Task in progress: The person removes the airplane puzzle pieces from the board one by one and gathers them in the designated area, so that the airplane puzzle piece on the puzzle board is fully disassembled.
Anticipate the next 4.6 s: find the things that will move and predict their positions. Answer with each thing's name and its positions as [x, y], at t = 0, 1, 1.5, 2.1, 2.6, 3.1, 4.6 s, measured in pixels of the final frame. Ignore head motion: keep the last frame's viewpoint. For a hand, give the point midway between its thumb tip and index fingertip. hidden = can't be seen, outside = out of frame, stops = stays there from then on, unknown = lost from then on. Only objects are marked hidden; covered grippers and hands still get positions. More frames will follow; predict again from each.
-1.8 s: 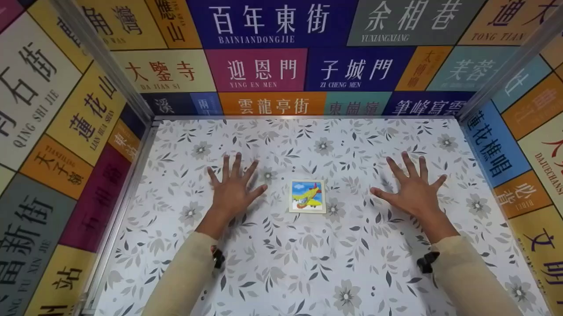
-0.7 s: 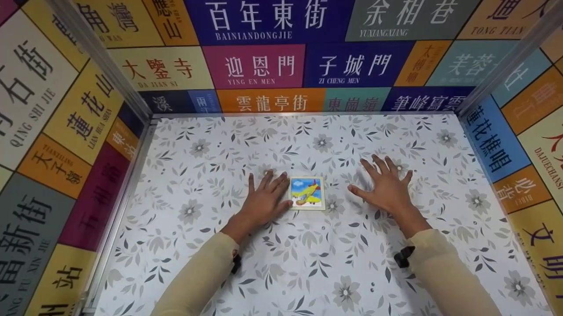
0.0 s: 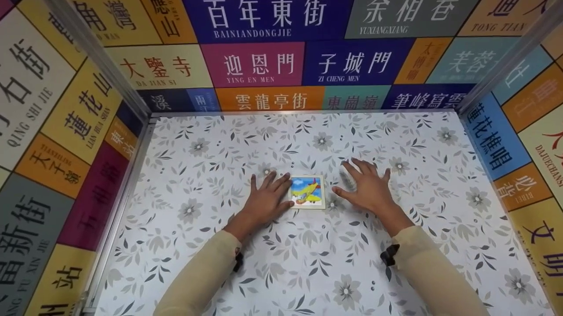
right hand: [344, 171] [314, 180] [306, 179] [303, 178] stops

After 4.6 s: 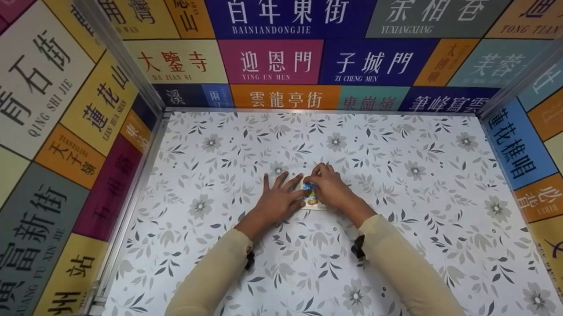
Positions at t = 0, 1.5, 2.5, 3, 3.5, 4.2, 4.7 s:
blue puzzle piece with cloud: [307, 185] [346, 185] [355, 179] [354, 179] hidden hidden [357, 178]
right hand: [314, 180] [351, 179] [362, 176] [362, 176] [351, 178] [329, 183] [320, 183]

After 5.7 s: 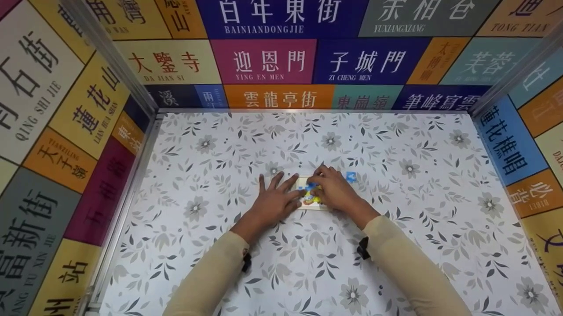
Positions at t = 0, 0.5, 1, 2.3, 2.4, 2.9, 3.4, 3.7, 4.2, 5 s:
blue sky puzzle piece: [311, 185] [312, 184] [312, 185] [315, 185] [317, 185] [333, 184] [344, 183] [351, 181] [361, 180] [367, 178]
right hand: [314, 183] [314, 182] [315, 182] [319, 182] [321, 182] [338, 181] [352, 179] [359, 177] [367, 176] [373, 174]

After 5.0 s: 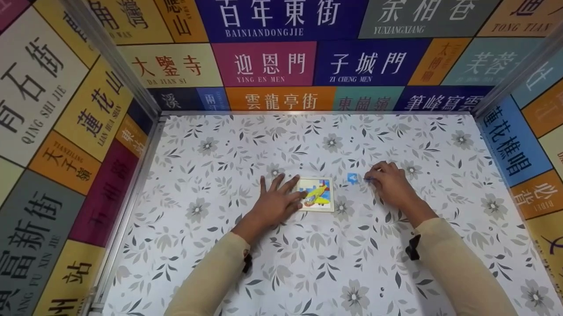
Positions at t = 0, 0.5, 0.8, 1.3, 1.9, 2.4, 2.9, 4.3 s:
right hand: [374, 175] [373, 175] [374, 175] [373, 175] [363, 175] [349, 176] [336, 180] [325, 184]

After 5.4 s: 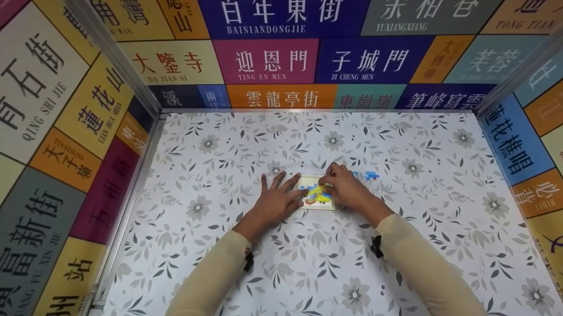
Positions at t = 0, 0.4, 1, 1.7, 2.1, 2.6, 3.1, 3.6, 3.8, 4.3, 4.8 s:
puzzle piece with airplane tail: [325, 184] [324, 184] [325, 185] [325, 184] [325, 185] [325, 185] [330, 184] [343, 183] [349, 183] [370, 180] [382, 179]
right hand: [326, 183] [327, 183] [328, 183] [327, 182] [327, 184] [328, 183] [333, 182] [347, 181] [354, 180] [374, 178] [386, 177]

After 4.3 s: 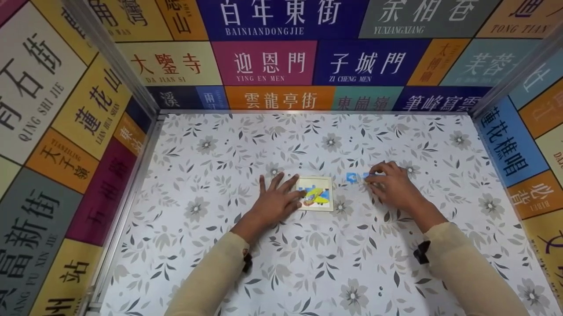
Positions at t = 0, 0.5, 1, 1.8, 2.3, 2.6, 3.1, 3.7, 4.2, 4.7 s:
puzzle piece with airplane tail: [368, 182] [380, 180] [383, 181] [383, 180] [383, 180] [383, 181] [383, 180] [384, 180] hidden hidden
right hand: [372, 180] [383, 178] [387, 180] [386, 179] [388, 179] [387, 179] [387, 178] [384, 179] [373, 175] [353, 177]

